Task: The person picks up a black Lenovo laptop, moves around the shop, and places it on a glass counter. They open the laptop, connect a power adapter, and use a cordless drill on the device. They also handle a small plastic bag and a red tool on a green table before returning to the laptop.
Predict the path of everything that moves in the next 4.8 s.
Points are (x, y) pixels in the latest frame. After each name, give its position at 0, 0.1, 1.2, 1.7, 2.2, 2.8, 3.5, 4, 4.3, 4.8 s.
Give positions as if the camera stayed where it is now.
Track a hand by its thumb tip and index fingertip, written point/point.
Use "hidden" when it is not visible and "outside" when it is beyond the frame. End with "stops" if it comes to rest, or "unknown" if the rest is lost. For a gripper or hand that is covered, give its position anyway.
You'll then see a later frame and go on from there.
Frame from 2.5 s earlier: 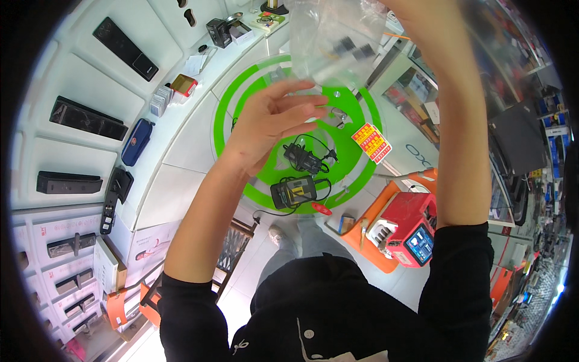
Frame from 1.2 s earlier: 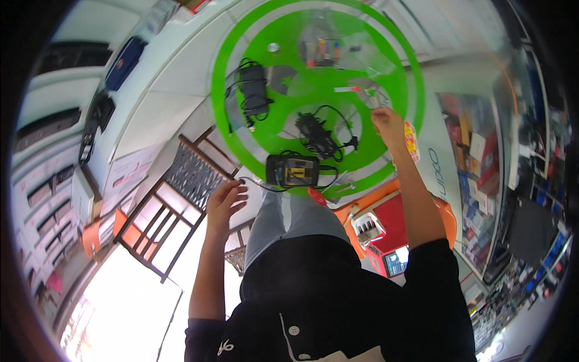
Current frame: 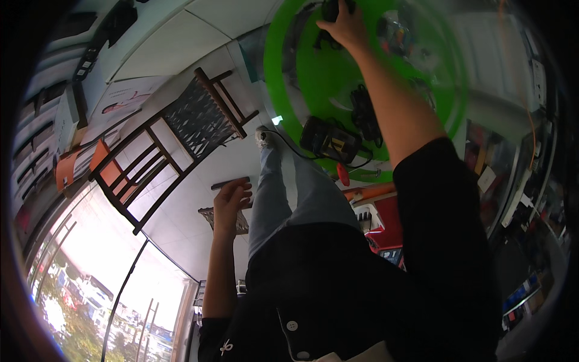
black charger with yellow label: (330, 140) (330, 140) (330, 117) (324, 108) stops
red-handled tool: (343, 173) (343, 173) (343, 173) (343, 173) (343, 173) (356, 165) (361, 161) stops
left hand: (242, 186)/(245, 179) (254, 177)/(255, 168) (301, 111)/(337, 101) (359, 140)/(368, 139) (365, 135)/(368, 129) (344, 156)/(355, 157) (363, 124)/(358, 119) (388, 122)/(386, 113) (380, 110)/(379, 104) (349, 155)/(355, 157)
right hand: (322, 20)/(343, 2) (322, 18)/outside (344, 166)/(362, 156) (297, 248)/(303, 242) (308, 263)/(312, 258) (301, 261)/(304, 256) (289, 259)/(293, 254) (286, 258)/(289, 255) (289, 258)/(292, 254) (282, 267)/(286, 264)

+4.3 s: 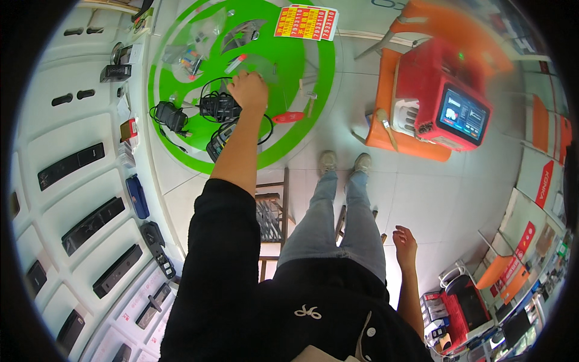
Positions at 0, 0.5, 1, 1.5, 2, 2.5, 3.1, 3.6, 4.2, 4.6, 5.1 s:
left hand: (260, 79)/(255, 79) (281, 126)/(284, 121) (364, 158)/(365, 158) (292, 99)/(288, 98) (297, 94)/(292, 95) (305, 133)/(299, 127) (459, 209)/(454, 203) (423, 198)/(414, 196) (519, 85)/(516, 85) (512, 112)/(509, 115) (521, 51)/(516, 51)
right hand: (395, 234)/(397, 227) (404, 246)/(407, 240) (458, 244)/(457, 239) (458, 257)/(458, 252) (449, 246)/(449, 241) (440, 248)/(439, 244) (461, 272)/(459, 270) (499, 215)/(498, 213) (524, 173)/(523, 174) unknown

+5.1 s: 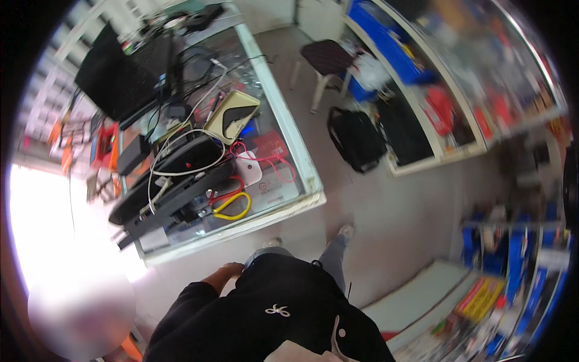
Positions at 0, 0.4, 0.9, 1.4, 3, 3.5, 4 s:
black Lenovo laptop: (131, 77) (131, 77) (131, 77) (131, 77) (143, 94) (143, 87) (139, 67)
left hand: (248, 278)/(247, 272) (315, 265)/(311, 266) (327, 212)/(326, 216) (341, 125)/(342, 132) (65, 87)/(62, 109) (70, 82)/(65, 106) (77, 78)/(69, 77)
right hand: (344, 325)/(344, 327) (439, 211)/(439, 210) (414, 139)/(415, 141) (301, 11)/(300, 12) (203, 24)/(191, 24) (190, 43)/(170, 44) (195, 51)/(171, 51)

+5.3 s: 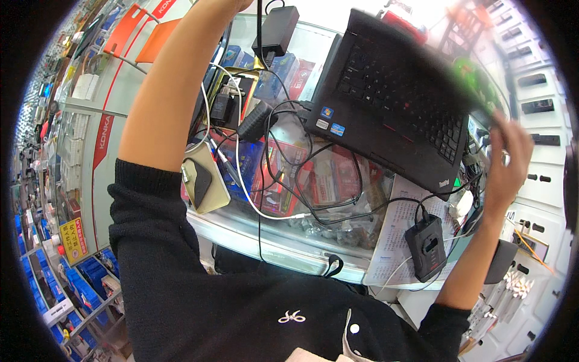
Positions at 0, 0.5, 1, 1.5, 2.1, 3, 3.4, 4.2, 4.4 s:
black Lenovo laptop: (394, 104) (396, 110) (412, 124) (406, 117) stops
black handheld key programmer: (426, 246) (426, 246) (426, 246) (426, 246) (426, 246) (426, 246) (426, 246) (424, 240) (421, 233)
black laptop power brick with cord: (275, 32) (279, 32) (284, 31) (283, 31) (292, 21) (288, 32) (279, 37) (268, 50) (268, 50)
left hand: outside outside outside (324, 135)/(352, 98) (344, 98)/(364, 77) outside (194, 7)/outside (135, 115)/(139, 101) (168, 151)/(171, 139)
right hand: (493, 131)/(497, 112) (418, 181)/(423, 168) (417, 188)/(429, 175) (472, 181)/(478, 173) (421, 203)/(436, 185) (401, 208)/(419, 186) (321, 230)/(321, 204) (415, 256)/(445, 240) (412, 259)/(444, 234)

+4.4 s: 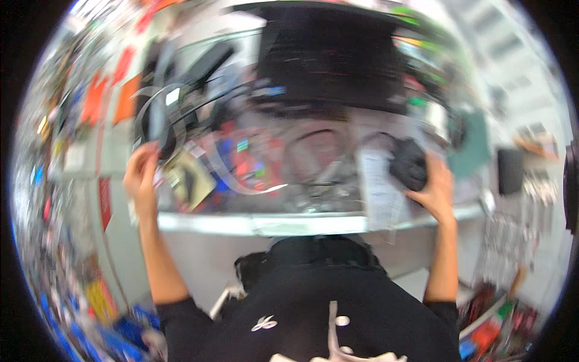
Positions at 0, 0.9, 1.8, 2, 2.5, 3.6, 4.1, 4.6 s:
black Lenovo laptop: (333, 61) (333, 61) (333, 61) (333, 61) (333, 61) (332, 46) stops
black handheld key programmer: (409, 165) (493, 133) (472, 152) stops
black wired mouse: (457, 129) (467, 132) (416, 195) (409, 189) (381, 166) (393, 156) stops
left hand: (151, 155)/(153, 147) (456, 156)/(467, 143) (401, 215)/(423, 206) (389, 192)/(405, 180) (328, 72)/(330, 43) outside outside outside
right hand: (413, 193)/(431, 153) (489, 138)/(503, 129) (453, 195)/(465, 157) (392, 214)/(411, 171) (376, 178)/(382, 152) (383, 169)/(387, 152) stops

